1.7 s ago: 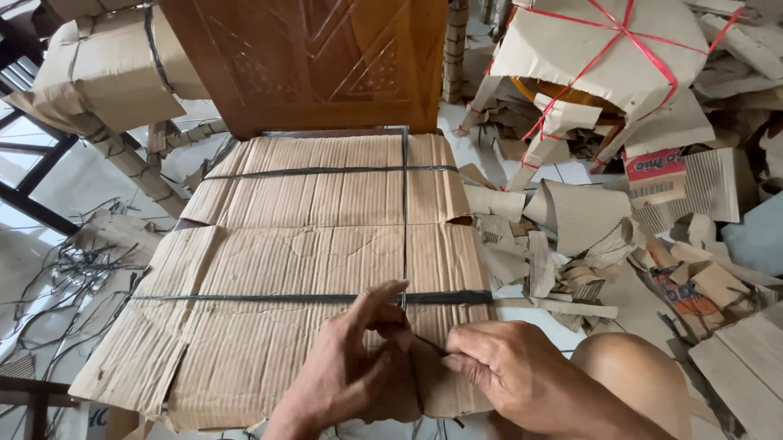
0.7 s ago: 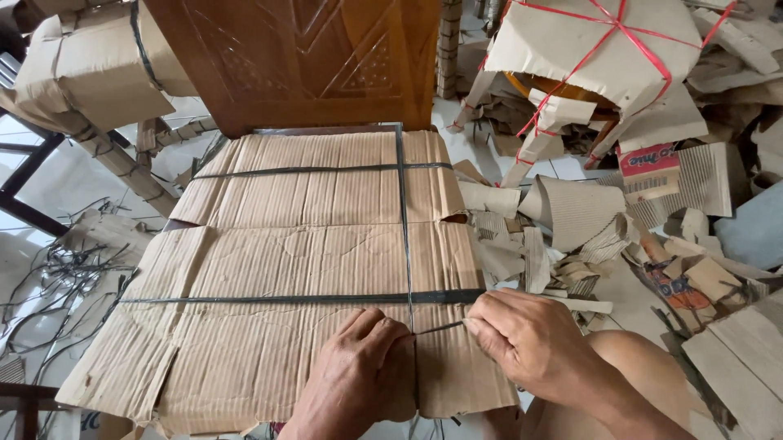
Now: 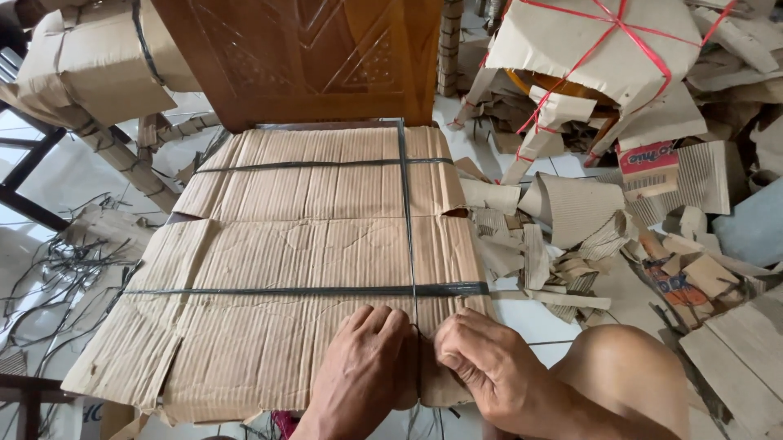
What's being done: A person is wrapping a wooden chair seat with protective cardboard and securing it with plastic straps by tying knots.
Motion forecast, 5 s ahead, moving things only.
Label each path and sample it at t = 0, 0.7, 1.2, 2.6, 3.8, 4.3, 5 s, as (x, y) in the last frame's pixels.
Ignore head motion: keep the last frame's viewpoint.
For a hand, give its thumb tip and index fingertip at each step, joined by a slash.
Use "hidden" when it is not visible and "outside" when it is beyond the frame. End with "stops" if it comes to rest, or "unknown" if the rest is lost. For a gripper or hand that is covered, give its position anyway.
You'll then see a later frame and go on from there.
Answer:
black plastic strap: (415, 320) (422, 320) (426, 319) (422, 300) (418, 339) (410, 324) (415, 315)
left hand: (409, 344)/(405, 343) (415, 332)/(415, 341) (417, 318)/(423, 324) (393, 306)/(397, 303) (389, 387)/(390, 374) (383, 360)/(387, 346) (407, 394)/(393, 354)
right hand: (437, 355)/(451, 367) (461, 321)/(468, 334) (463, 323)/(469, 335) (426, 311)/(427, 305) (422, 348)/(419, 347) (413, 359)/(429, 368) (404, 386)/(432, 356)

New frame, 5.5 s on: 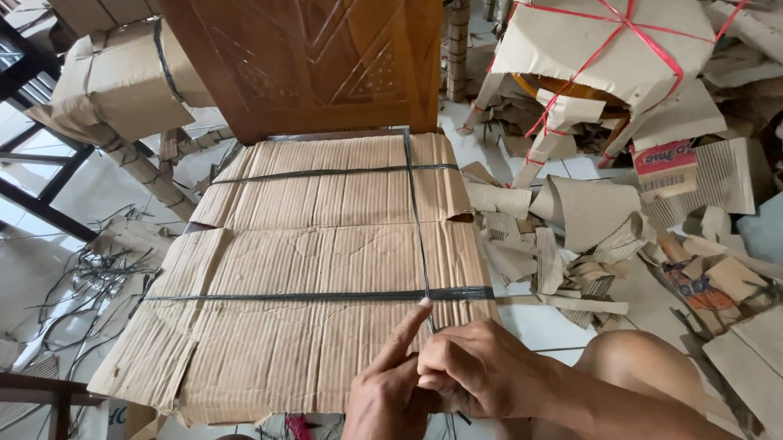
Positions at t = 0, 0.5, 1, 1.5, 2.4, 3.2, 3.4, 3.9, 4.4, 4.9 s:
wooden chair with cardboard-wrapped seat: (327, 213) (327, 213) (332, 222) (280, 238) (235, 233) stops
black plastic strap: (432, 328) (415, 331) (383, 335) (220, 372) (175, 375) (183, 363) (180, 374) (208, 370) (204, 355) (233, 331)
left hand: (432, 372)/(431, 375) (435, 363)/(436, 360) (388, 375)/(395, 369) (218, 414)/(224, 407) (151, 423)/(134, 408) (183, 409)/(179, 387) (165, 406)/(174, 391) (162, 398)/(185, 397) (157, 401)/(195, 406) (179, 437)/(159, 421)
right hand: (414, 379)/(434, 371) (500, 277)/(513, 237) (462, 302)/(453, 309) (328, 376)/(357, 338) (180, 364)/(184, 360) (159, 409)/(167, 395) (166, 389)/(165, 365) (179, 365)/(159, 328) (165, 411)/(123, 387) (175, 403)/(174, 405)

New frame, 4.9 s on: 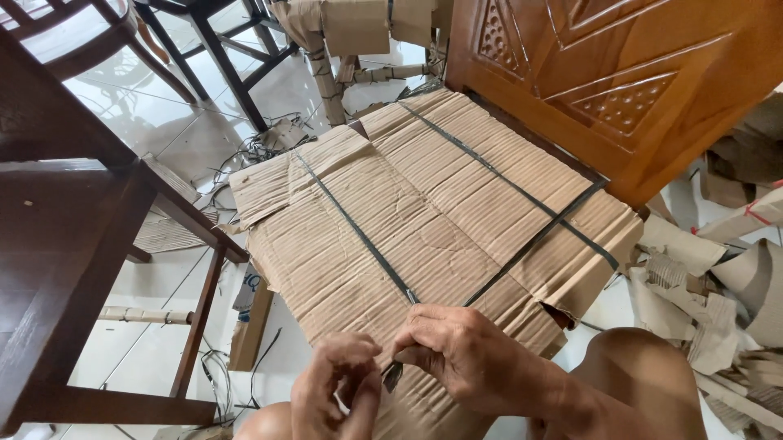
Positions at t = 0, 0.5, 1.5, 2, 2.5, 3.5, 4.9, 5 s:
black plastic strap: (459, 309) (466, 309) (446, 326) (435, 344) (431, 344) (449, 327) (428, 338) (427, 338)
left hand: (375, 382)/(371, 363) (398, 367)/(392, 371) (367, 397)/(363, 426) unknown
right hand: (402, 360)/(402, 362) (408, 361)/(413, 363) (403, 378)/(403, 387) (325, 406)/(349, 424) (331, 371)/(364, 388) (375, 368)/(392, 376) (369, 397)/(359, 395) (365, 398)/(359, 393)

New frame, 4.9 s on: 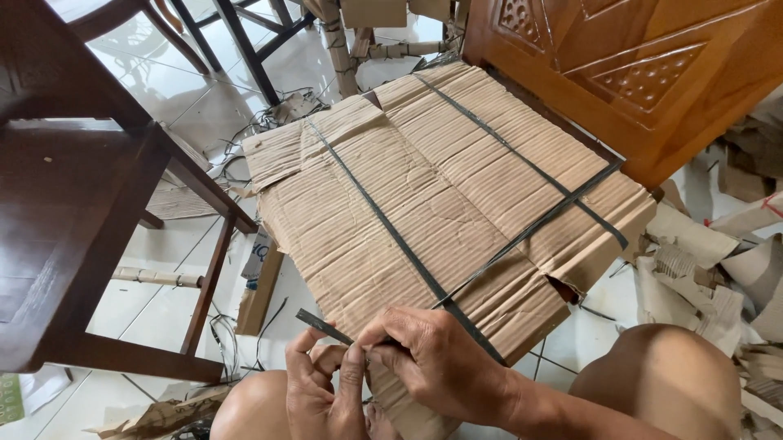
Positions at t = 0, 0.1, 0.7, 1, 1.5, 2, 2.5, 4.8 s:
black plastic strap: (434, 306) (433, 306) (432, 304) (433, 306) (428, 312) (435, 307) (439, 307) (595, 297)
left hand: (358, 356)/(331, 329) (357, 354)/(327, 326) (374, 366)/(326, 337) (366, 362)/(319, 335) (368, 363)/(323, 344) (362, 359)/(334, 357) (366, 369)/(359, 359) unknown
right hand: (374, 356)/(364, 353) (370, 356)/(365, 351) (370, 355)/(370, 354) (370, 351)/(367, 353) (367, 362)/(356, 349) (366, 346)/(372, 352) (373, 345)/(377, 354) (451, 363)/(452, 363)

